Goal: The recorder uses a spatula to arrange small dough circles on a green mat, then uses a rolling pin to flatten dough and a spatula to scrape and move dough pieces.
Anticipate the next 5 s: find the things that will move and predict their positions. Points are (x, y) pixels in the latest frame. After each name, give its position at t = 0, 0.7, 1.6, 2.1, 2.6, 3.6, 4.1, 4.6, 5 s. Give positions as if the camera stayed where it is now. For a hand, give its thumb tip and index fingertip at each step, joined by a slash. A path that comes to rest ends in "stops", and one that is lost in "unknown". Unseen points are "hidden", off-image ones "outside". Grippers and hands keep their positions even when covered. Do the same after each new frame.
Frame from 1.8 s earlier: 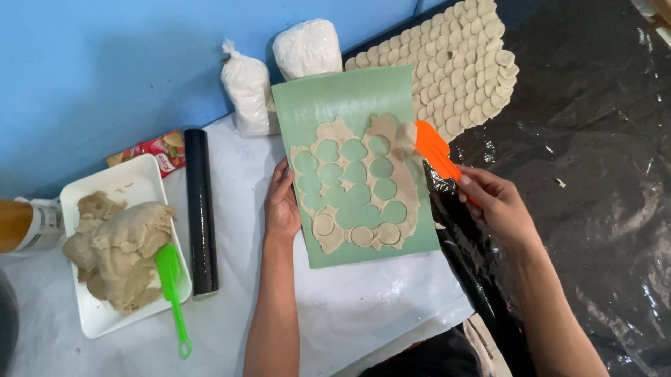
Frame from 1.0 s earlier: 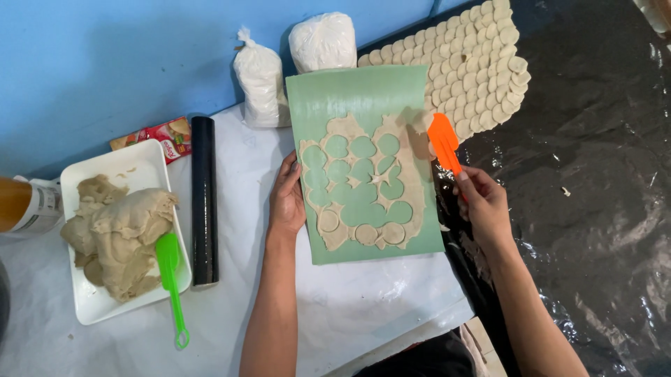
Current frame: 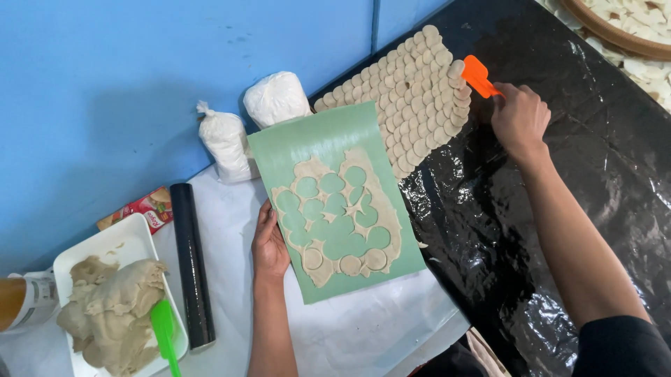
orange spatula: (483, 83) (437, 219) (395, 252) (460, 214) (469, 204) (409, 207) (410, 197) (386, 184) (387, 208)
green mat: (335, 201) (341, 218) (345, 210) (377, 175) (372, 249) (347, 241) stops
dough sheet with cut-out holes: (337, 218) (345, 237) (358, 213) (388, 168) (371, 228) (347, 225) stops
small dough circle: (312, 258) (329, 283) (401, 221) (446, 181) (403, 185) (375, 185) stops
small dough circle: (351, 265) (368, 282) (411, 201) (434, 134) (360, 172) (339, 174) stops
small dough circle: (375, 259) (391, 271) (405, 179) (416, 112) (333, 174) (314, 178) stops
left hand: (272, 213)/(275, 195) (257, 209)/(280, 194) (260, 269)/(271, 239) (349, 288)/(347, 276) (294, 235)/(308, 217) (278, 237)/(282, 215) stops
right hand: (499, 98)/(499, 85) (450, 246)/(450, 234) (353, 279)/(351, 264) (404, 247)/(407, 245) (441, 242)/(430, 218) (433, 242)/(425, 215) (424, 223)/(421, 202) (403, 209)/(399, 188) (409, 236)/(402, 208)

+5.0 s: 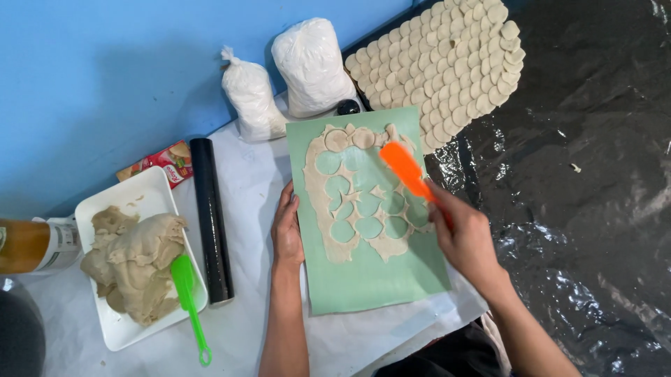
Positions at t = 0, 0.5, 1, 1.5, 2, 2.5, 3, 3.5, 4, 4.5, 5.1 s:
orange spatula: (412, 178) (390, 190) (449, 185) (429, 157) (413, 202) (444, 180) (432, 173) (530, 74) (530, 39) (557, 33) (414, 154)
small dough circle: (400, 153) (399, 153) (403, 152) (401, 152) (401, 154) (401, 155) (399, 151) (512, 37) (509, 14) (513, 19) (513, 19)
left hand: (295, 199)/(300, 177) (294, 199)/(299, 177) (295, 200)/(299, 178) (295, 199)/(300, 178) (294, 200)/(300, 178) (294, 199)/(298, 178) (293, 200)/(297, 178) (295, 198)/(302, 181) (294, 196)/(303, 181) (297, 192)/(303, 178) (295, 184)/(304, 171)
right hand: (434, 209)/(429, 180) (419, 218)/(405, 193) (463, 211)/(464, 187) (447, 183)/(443, 160) (438, 224)/(428, 198) (461, 199)/(461, 182) (451, 192)/(443, 184) (539, 97)/(536, 93) (542, 54)/(545, 49) (561, 69)/(567, 42) (431, 175)/(430, 156)

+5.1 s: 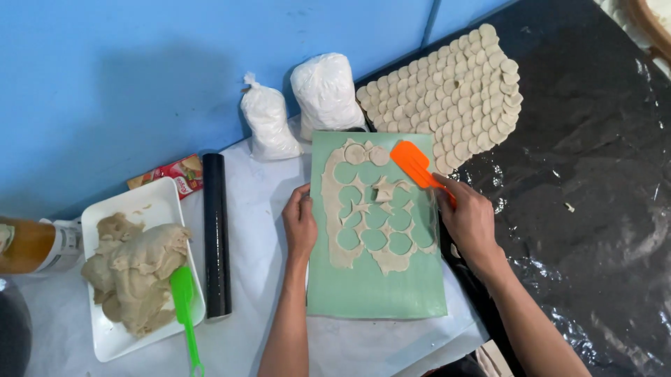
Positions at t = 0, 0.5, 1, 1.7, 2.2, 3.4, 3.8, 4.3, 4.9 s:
orange spatula: (421, 173) (408, 172) (425, 161) (391, 168) (392, 192) (420, 175) (409, 173) (496, 103) (516, 32)
small dough circle: (380, 156) (379, 155) (381, 154) (380, 154) (379, 153) (379, 155) (380, 157) (472, 76) (496, 18)
right hand: (437, 193)/(436, 175) (428, 188)/(421, 178) (438, 183)/(438, 170) (411, 191)/(403, 171) (417, 219)/(403, 195) (442, 193)/(440, 178) (428, 187)/(428, 174) (508, 123)/(511, 114) (526, 44)/(530, 37)

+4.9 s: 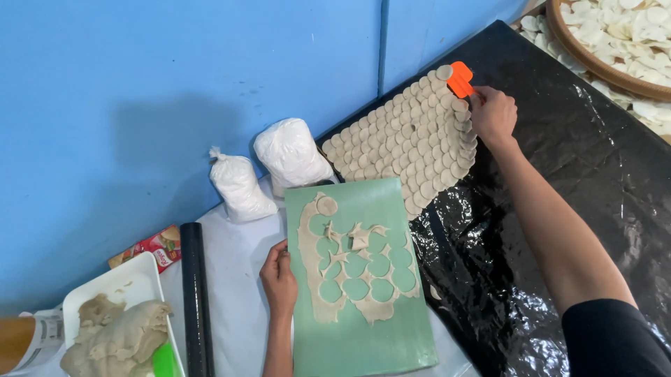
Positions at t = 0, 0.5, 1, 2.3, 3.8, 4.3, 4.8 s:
orange spatula: (462, 86) (470, 96) (368, 215) (483, 102) (357, 262) (361, 320) (311, 333)
green mat: (358, 278) (356, 277) (358, 276) (364, 280) (278, 314) stops
dough sheet with cut-out holes: (356, 260) (354, 261) (353, 263) (360, 264) (281, 300) (272, 309) (258, 313)
small dough circle: (326, 205) (329, 206) (331, 206) (460, 84) (417, 105) stops
left hand: (284, 254)/(291, 241) (283, 252)/(290, 240) (285, 255)/(292, 242) (289, 256)/(296, 244) outside/(244, 370) outside outside
right hand: (473, 96)/(476, 89) (485, 124)/(482, 101) (393, 232)/(385, 216) (494, 117)/(497, 109) (382, 281)/(372, 262) (396, 347)/(373, 322) (360, 359)/(324, 338)

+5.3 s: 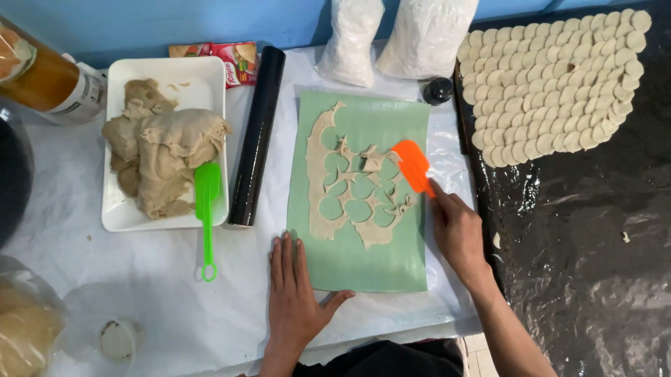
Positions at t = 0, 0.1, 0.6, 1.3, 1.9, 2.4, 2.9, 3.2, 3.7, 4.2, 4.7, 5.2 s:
orange spatula: (417, 174) (397, 197) (452, 224) (365, 119) (398, 211) (386, 209) (437, 241) (397, 244) (363, 232) (396, 230) (359, 252) (382, 233)
green mat: (360, 193) (360, 193) (360, 193) (360, 193) (360, 193) (360, 193) (360, 193) (360, 193) (360, 193) (373, 188) (382, 185) (388, 190)
dough sheet with cut-out holes: (354, 180) (350, 182) (341, 188) (341, 186) (347, 219) (350, 218) (347, 220) (343, 217) (333, 216) (348, 216) (354, 216) (355, 219)
left hand: (353, 294)/(295, 242) (353, 293)/(294, 243) (351, 295)/(295, 244) (354, 293)/(287, 246) (356, 292)/(290, 243) (357, 290)/(291, 241) (358, 290)/(292, 241) (358, 289)/(291, 239) (356, 292)/(290, 243) (336, 271)/(307, 237) (352, 270)/(317, 236) (354, 274)/(319, 238)
right hand: (435, 203)/(432, 180) (419, 228)/(410, 198) (465, 255)/(463, 232) (387, 132)/(380, 115) (440, 228)/(403, 213) (406, 238)/(397, 215) (457, 273)/(454, 245) (414, 279)/(410, 254) (392, 287)/(371, 245) (415, 273)/(410, 246) (395, 307)/(372, 263) (402, 288)/(393, 250)

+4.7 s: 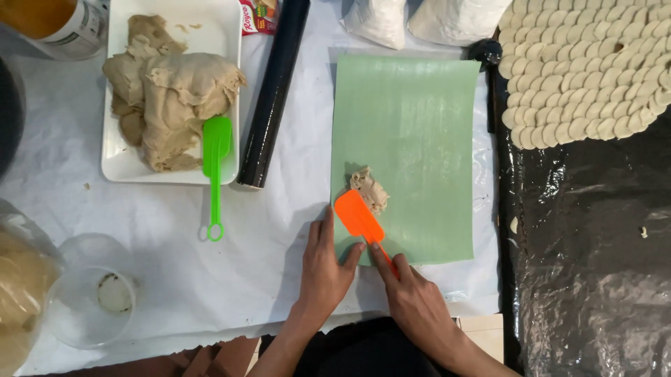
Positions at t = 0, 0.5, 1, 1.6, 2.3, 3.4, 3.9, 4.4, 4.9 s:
orange spatula: (368, 227) (393, 209) (445, 203) (554, 147) (540, 159) stops
black rolling pin: (275, 88) (275, 88) (287, 77) (337, 95) (369, 200) (365, 186) (366, 170) (368, 152) (370, 203)
dough sheet with cut-out holes: (369, 190) (369, 192) (373, 193) (373, 193) (370, 191) (373, 214) (371, 208) (373, 202) (369, 193)
left hand: (361, 245)/(328, 207) (363, 249)/(329, 208) (310, 172)/(273, 137) (324, 188)/(291, 149) (348, 227)/(342, 181) (347, 205)/(343, 170) (359, 164)/(340, 120) (360, 174)/(351, 136) (359, 220)/(356, 187)
right hand: (401, 286)/(382, 240) (409, 268)/(404, 228) (451, 251)/(459, 225) (515, 195)/(554, 166) (411, 199)/(429, 161) (404, 195)/(417, 157) (406, 146)/(416, 116) (413, 99)/(423, 68) (410, 188)/(415, 160)

